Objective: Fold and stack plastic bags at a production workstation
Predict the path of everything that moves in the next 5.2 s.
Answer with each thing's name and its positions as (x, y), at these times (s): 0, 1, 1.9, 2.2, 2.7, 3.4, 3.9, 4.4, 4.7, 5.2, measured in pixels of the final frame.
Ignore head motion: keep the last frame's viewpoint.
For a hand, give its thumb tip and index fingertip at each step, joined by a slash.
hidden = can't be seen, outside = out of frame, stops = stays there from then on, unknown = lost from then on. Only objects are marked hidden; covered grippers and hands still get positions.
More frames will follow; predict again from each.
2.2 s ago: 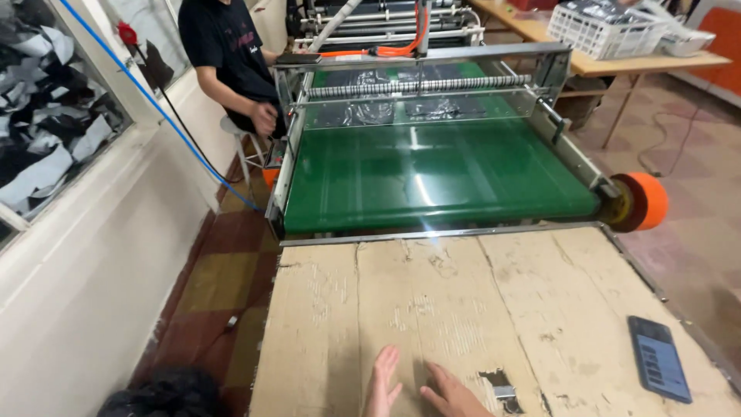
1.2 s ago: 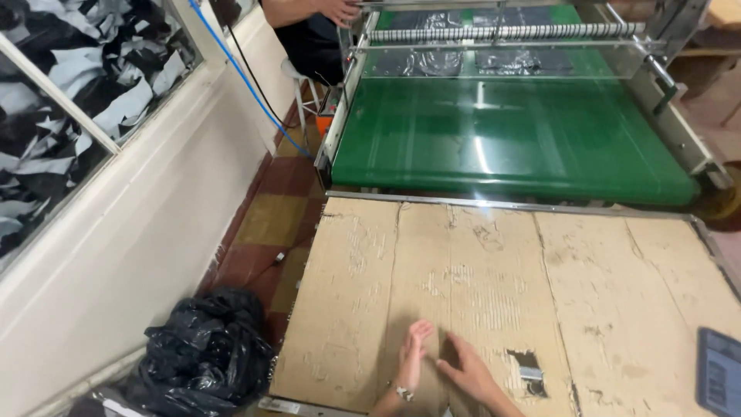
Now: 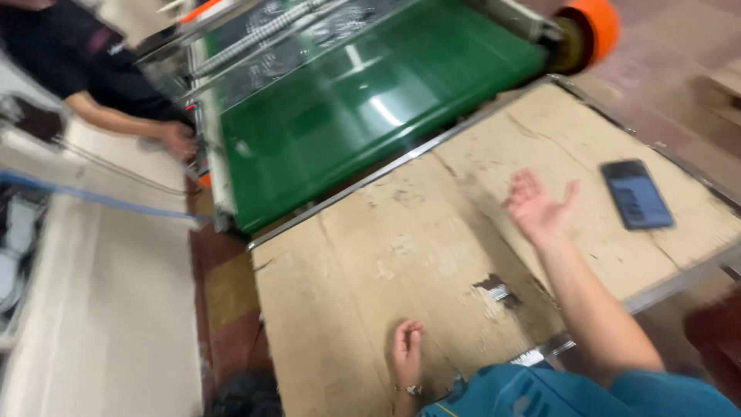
left hand: (414, 332)/(414, 323) (395, 335)/(391, 322) (403, 327)/(404, 319) (324, 312)/(364, 293) (216, 300)/(223, 273) (399, 306)/(397, 305) stops
right hand: (578, 181)/(526, 171) (535, 225)/(507, 224) (520, 219)/(495, 220) (465, 240)/(453, 243) (450, 270)/(445, 268) (472, 261)/(480, 231) (471, 259)/(480, 230) (434, 272)/(417, 236) (401, 253)/(405, 193) (465, 220)/(486, 195)

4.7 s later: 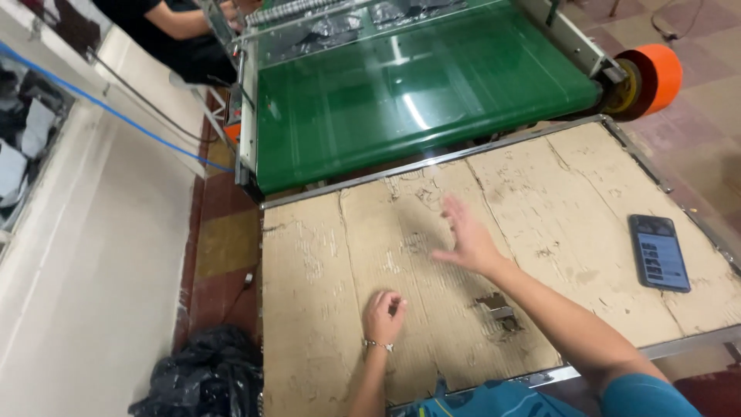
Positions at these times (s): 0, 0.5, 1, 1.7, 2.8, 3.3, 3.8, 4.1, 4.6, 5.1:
black plastic bag bundle: (315, 35) (315, 35) (315, 35) (315, 35) (346, 228) (347, 249) (347, 232) (353, 233) (358, 265) (387, 349)
left hand: (403, 299)/(399, 300) (402, 299)/(397, 300) (385, 236)/(382, 237) (340, 168)/(352, 172) (357, 244)/(360, 230) (353, 312)/(353, 318) (351, 335)/(353, 328) (369, 374)/(347, 337) (295, 406)/(310, 376) outside/(311, 401)
right hand: (426, 248)/(447, 191) (491, 233)/(516, 214) (500, 199)/(509, 198) (491, 127)/(474, 142) (444, 280)/(451, 258) (451, 275)/(448, 273) (430, 283)/(441, 283) (426, 298)/(429, 285) (460, 303)/(446, 281) (524, 338)/(528, 339)

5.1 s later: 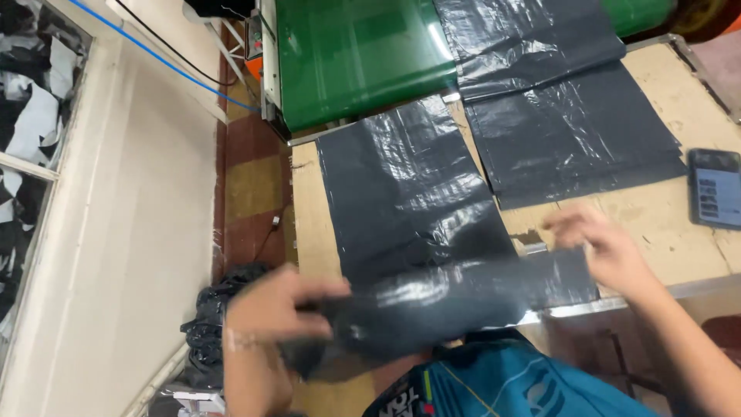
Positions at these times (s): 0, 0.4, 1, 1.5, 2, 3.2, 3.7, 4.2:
black plastic bag bundle: (423, 237) (398, 183) (392, 186) (392, 192) (399, 189) (397, 228) (401, 232) (404, 237)
left hand: (324, 329)/(344, 302) (313, 226)/(321, 231) (347, 273)/(339, 279) (351, 268)/(336, 263) (389, 212)/(367, 189) (331, 223)/(342, 214) (349, 291)/(350, 265) (363, 309)/(355, 303)
right hand: (552, 254)/(556, 254) (444, 123)/(450, 127) (480, 232)/(495, 218) (491, 225)/(485, 201) (421, 166)/(421, 145) (472, 209)/(469, 209) (486, 242)/(471, 221) (500, 257)/(492, 257)

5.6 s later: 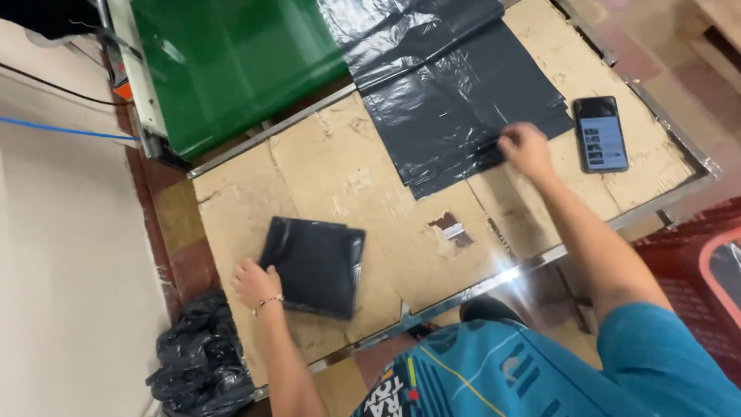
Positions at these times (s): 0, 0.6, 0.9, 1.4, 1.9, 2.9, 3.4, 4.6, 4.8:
black plastic bag bundle: (446, 81) (442, 37) (446, 41) (445, 48) (441, 47) (523, 259) (435, 146) (455, 179) (457, 187)
left hand: (282, 262)/(264, 257) (446, 196)/(429, 170) (447, 188)/(432, 165) (448, 184)/(434, 166) (460, 193)/(426, 169) (437, 386)/(460, 350) (358, 158)/(358, 167) (370, 177)/(361, 173) (361, 206)/(357, 205)
right hand: (498, 141)/(504, 135) (516, 108)/(553, 88) (518, 105)/(550, 85) (519, 104)/(553, 86) (526, 102)/(535, 96) unknown

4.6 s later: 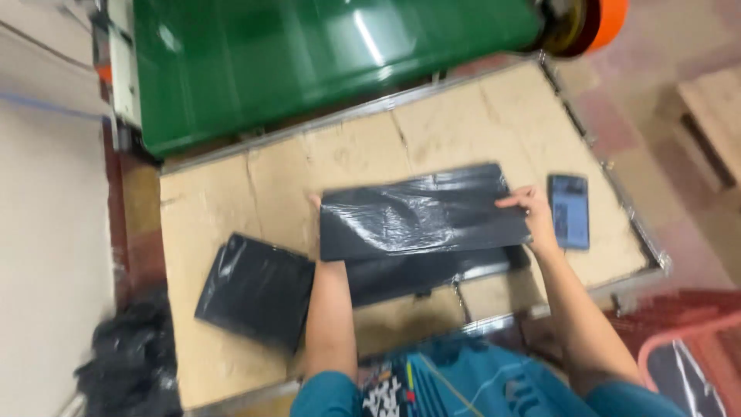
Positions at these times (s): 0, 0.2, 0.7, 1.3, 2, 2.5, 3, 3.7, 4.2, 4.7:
black plastic bag bundle: (255, 290) (255, 290) (255, 290) (255, 290) (255, 290) (255, 290) (255, 290) (257, 295) (362, 360) outside
black plastic bag bundle: (423, 226) (424, 232) (428, 233) (443, 247) (482, 237) (455, 272) (240, 300) (247, 299) (366, 367) outside
left hand: (343, 204)/(335, 197) (329, 231)/(326, 226) (345, 277)/(352, 272) (408, 321)/(402, 320) (437, 225)/(420, 224) (394, 282)/(395, 283) (209, 288)/(196, 287) (235, 265)/(217, 257) (350, 362)/(355, 340) (476, 385)/(470, 363)
right hand: (506, 207)/(507, 199) (509, 233)/(502, 216) (510, 242)/(506, 234) (430, 303)/(420, 285) (510, 280)/(503, 284) (483, 263)/(474, 249) (285, 306)/(288, 302) (255, 368)/(246, 335) (400, 340)/(401, 307) outside

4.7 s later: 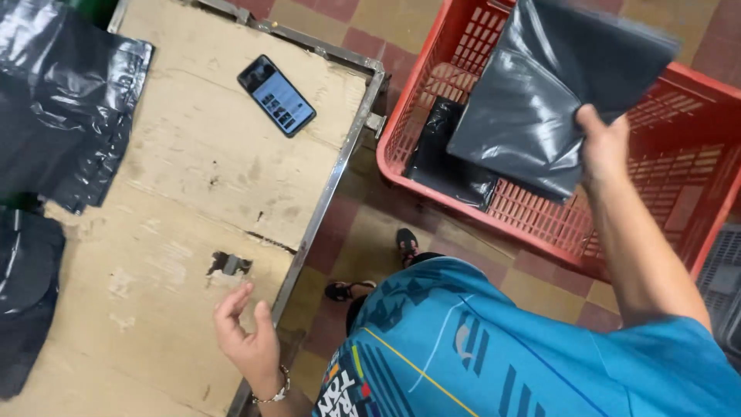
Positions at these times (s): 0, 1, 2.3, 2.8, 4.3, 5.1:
black plastic bag bundle: (553, 95) hidden hidden (456, 144) hidden hidden
black plastic bag bundle: (67, 110) (67, 110) (171, 129) (232, 182) (230, 160) (233, 171)
left hand: (260, 300)/(244, 290) (197, 310)/(196, 304) (109, 269)/(133, 243) (206, 292)/(213, 293) (82, 273)/(56, 257) (165, 196)/(135, 189)
right hand: (578, 109)/(588, 92) (192, 73)/(198, 42) (186, 116)/(210, 100) (298, 172)/(303, 167) (170, 58)/(159, 50) (159, 193)/(131, 185)

